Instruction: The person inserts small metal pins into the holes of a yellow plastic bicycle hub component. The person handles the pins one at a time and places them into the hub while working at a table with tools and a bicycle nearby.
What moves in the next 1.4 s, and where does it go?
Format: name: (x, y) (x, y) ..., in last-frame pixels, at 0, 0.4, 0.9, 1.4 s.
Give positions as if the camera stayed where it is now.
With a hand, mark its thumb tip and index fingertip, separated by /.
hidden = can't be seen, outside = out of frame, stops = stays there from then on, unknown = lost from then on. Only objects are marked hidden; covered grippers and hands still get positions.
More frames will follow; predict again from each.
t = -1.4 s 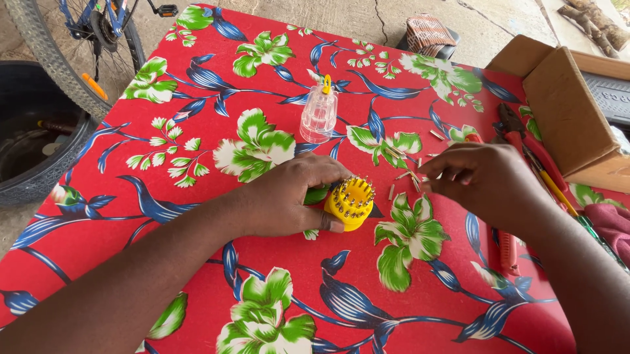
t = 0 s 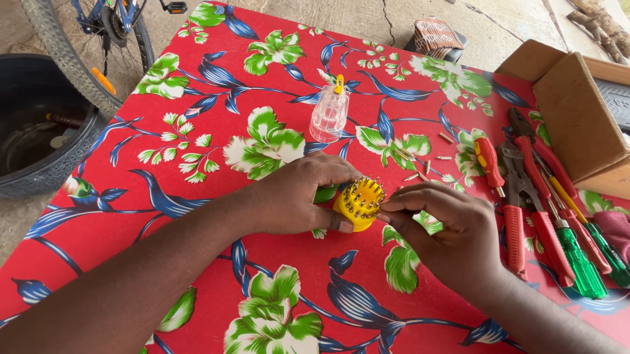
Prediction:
left hand: (349, 233)/(366, 187) (348, 235)/(365, 187) (358, 234)/(354, 179) (359, 235)/(357, 181)
right hand: (388, 217)/(391, 208) (401, 214)/(401, 206) (439, 183)/(424, 164) (413, 194)/(417, 182)

